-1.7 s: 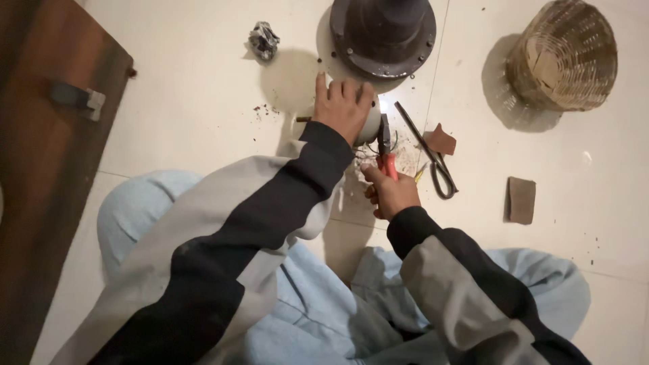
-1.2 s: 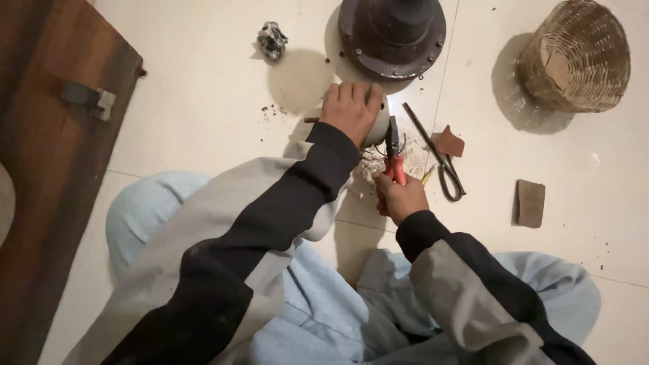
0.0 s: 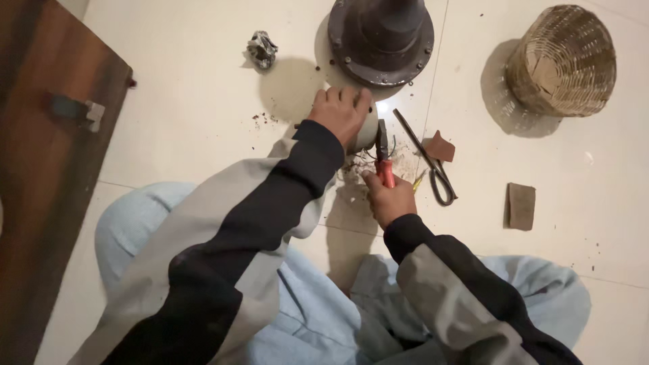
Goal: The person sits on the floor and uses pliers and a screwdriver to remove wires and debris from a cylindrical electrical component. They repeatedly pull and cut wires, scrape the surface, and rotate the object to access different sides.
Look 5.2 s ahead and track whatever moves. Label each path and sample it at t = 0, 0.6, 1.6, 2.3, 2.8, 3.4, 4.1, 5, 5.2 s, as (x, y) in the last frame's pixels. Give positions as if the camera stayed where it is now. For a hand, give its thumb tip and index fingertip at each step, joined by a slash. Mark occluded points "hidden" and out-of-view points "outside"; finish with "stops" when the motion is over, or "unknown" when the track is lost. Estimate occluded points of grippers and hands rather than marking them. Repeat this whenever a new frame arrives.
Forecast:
grey cylindrical electric motor: (356, 126) (360, 133) (366, 136) (349, 151) (354, 149) (347, 134) (341, 147) (343, 123) (339, 114)
red-handled pliers: (383, 162) (387, 168) (393, 147) (382, 149) (383, 156) (371, 147) (360, 184) (364, 177) (360, 173)
left hand: (351, 112)/(360, 89) (351, 158)/(374, 98) (352, 145)/(369, 101) (354, 137)/(358, 106) (339, 175)/(358, 120) (337, 143)/(362, 100) (342, 185)/(351, 123) (340, 155)/(348, 94) (336, 147)/(345, 87)
right hand: (365, 175)/(368, 189) (366, 181)/(371, 194) (370, 163)/(378, 175) (367, 172)/(366, 178) (365, 177)/(369, 187) (354, 173)/(358, 185) (352, 196)/(358, 205) (352, 193)/(358, 205) (351, 192)/(355, 198)

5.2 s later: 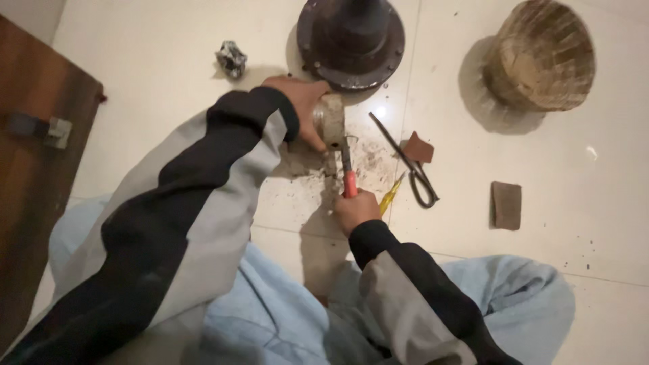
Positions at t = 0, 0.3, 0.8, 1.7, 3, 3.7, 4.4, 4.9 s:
grey cylindrical electric motor: (321, 120) (324, 126) (318, 124) (388, 101) (431, 231) (333, 130) (344, 151) (355, 146)
red-handled pliers: (349, 178) (353, 175) (358, 178) (464, 169) (506, 228) (386, 185) (377, 208) (395, 214)
left hand: (319, 153)/(327, 93) (318, 159)/(326, 90) (326, 160)/(322, 91) (404, 167)/(364, 36) (410, 300)/(441, 167) (346, 169)/(320, 91) (342, 182)/(354, 116) (356, 149)/(333, 126)
right hand: (341, 197)/(345, 204) (337, 195)/(340, 202) (351, 198)/(362, 195) (474, 181)/(494, 145) (506, 199)/(496, 144) (381, 216)/(367, 205) (369, 234)/(360, 226) (387, 240)/(376, 230)

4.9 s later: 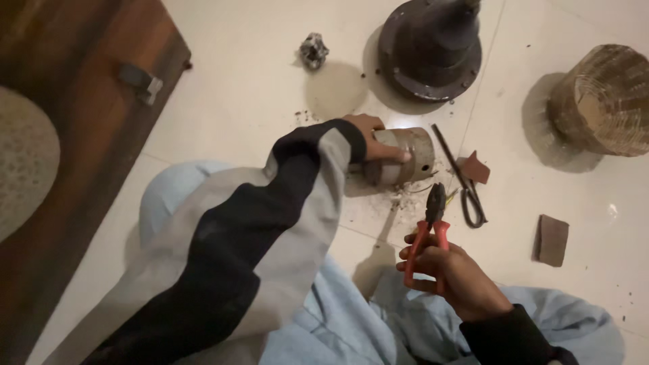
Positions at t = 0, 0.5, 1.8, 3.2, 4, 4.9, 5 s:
grey cylindrical electric motor: (400, 156) (407, 140) (407, 139) (381, 153) stops
red-handled pliers: (431, 229) (414, 234) (411, 240) (395, 217) (403, 217) (400, 215) (400, 213)
left hand: (403, 159)/(379, 134) (407, 113)/(381, 116) (406, 103)/(380, 110) (372, 159)/(348, 157) (374, 165)/(348, 157) stops
right hand: (421, 253)/(408, 243) (408, 257)/(393, 250) (407, 259)/(391, 255) (380, 237)/(379, 228) (390, 236)/(391, 233) (385, 224)/(384, 220) (383, 223)/(383, 222)

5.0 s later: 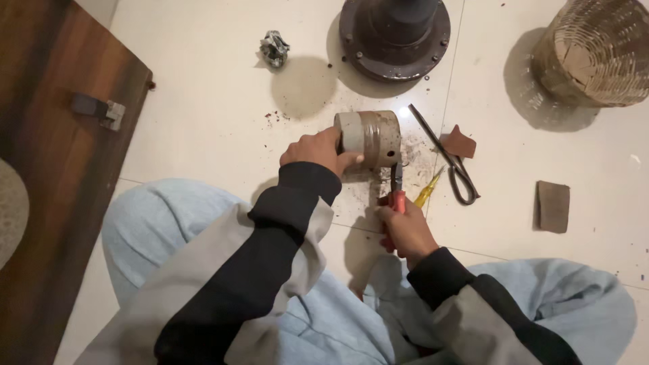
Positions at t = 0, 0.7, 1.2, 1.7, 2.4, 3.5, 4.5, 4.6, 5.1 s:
grey cylindrical electric motor: (367, 140) (368, 133) (369, 128) stops
red-handled pliers: (396, 199) (392, 194) (410, 199) (403, 207) (410, 196) (414, 193) (423, 190) (401, 194) (413, 195)
left hand: (359, 158)/(336, 146) (358, 141)/(327, 137) (358, 133)/(329, 134) (360, 133)/(328, 135) (362, 132)/(330, 135) (364, 132)/(331, 135) (368, 132)/(334, 131) (368, 132)/(335, 130) (370, 137)/(334, 136)
right hand: (380, 211)/(381, 210) (376, 204)/(374, 210) (401, 214)/(394, 209) (393, 223)/(385, 218) (397, 210)/(394, 199) (401, 202)/(398, 194) (409, 199)/(408, 193) (390, 209)/(387, 198) (402, 207)/(398, 202)

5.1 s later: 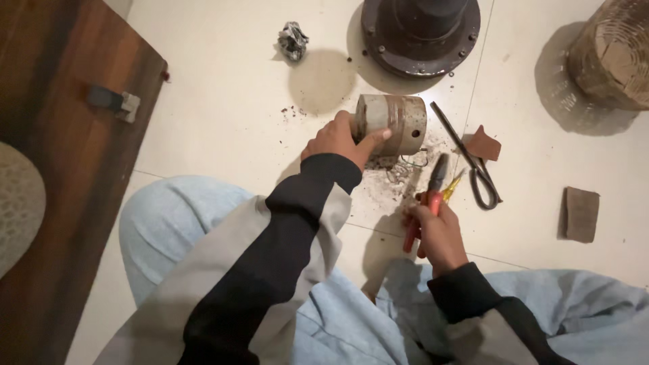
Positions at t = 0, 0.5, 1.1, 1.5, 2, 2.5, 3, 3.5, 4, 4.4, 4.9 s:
grey cylindrical electric motor: (391, 125) (387, 125) (387, 126) (386, 127) (389, 124) (387, 120) (388, 120) (386, 121) (396, 117) (365, 104) (391, 116)
red-handled pliers: (431, 198) (412, 191) (413, 196) (413, 196) (413, 196) (413, 196) (413, 196) (413, 196) (413, 196) (415, 186) (423, 198)
yellow screwdriver: (449, 190) (449, 190) (452, 184) (435, 220) stops
left hand: (387, 134)/(350, 133) (384, 133)/(348, 134) (346, 133)/(339, 118) (349, 124)/(344, 117) (341, 114)/(344, 109) (343, 107)/(346, 99) (347, 109)/(352, 106) (346, 109)/(352, 104) (359, 103)/(362, 97) (369, 90)/(368, 86) (417, 130)/(396, 101)
right hand: (416, 208)/(412, 202) (385, 215)/(433, 183) (421, 197)/(461, 175) (395, 197)/(432, 177) (398, 197)/(432, 178) (390, 152)/(399, 81) (388, 150)/(395, 85) (383, 156)/(398, 89) (389, 152)/(414, 84) (394, 204)/(434, 173) (421, 200)/(434, 187)

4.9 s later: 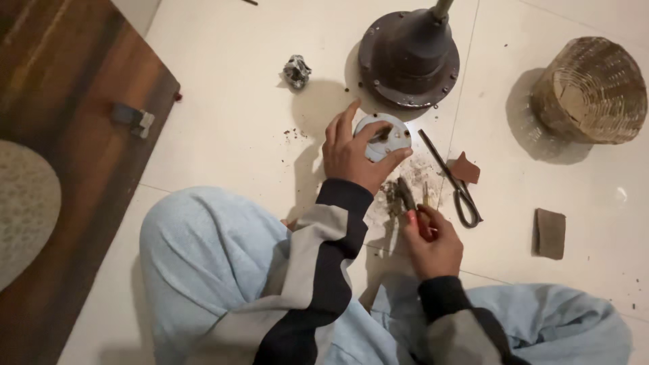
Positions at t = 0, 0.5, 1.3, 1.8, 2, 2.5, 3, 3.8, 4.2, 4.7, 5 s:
red-handled pliers: (413, 215) (408, 133) (405, 135) (420, 176) (417, 183) (417, 183) hidden hidden hidden (417, 177) (426, 185)
left hand: (405, 154)/(387, 128) (407, 168)/(355, 100) (409, 167)/(364, 103) (395, 131)/(400, 120) (396, 132)/(397, 122) (395, 135)/(396, 122) (395, 136)/(393, 123) (397, 133)/(395, 120) (398, 133)/(396, 120) (399, 132)/(398, 118) (414, 159)/(381, 103)
right hand: (408, 220)/(420, 207) (410, 172)/(416, 119) (423, 174)/(429, 129) (412, 196)/(430, 173) (384, 187)/(428, 131) (373, 172)/(398, 109) (368, 172)/(397, 112) (372, 166)/(399, 111) (370, 167)/(400, 109) (407, 198)/(433, 171) (429, 208)/(443, 194)

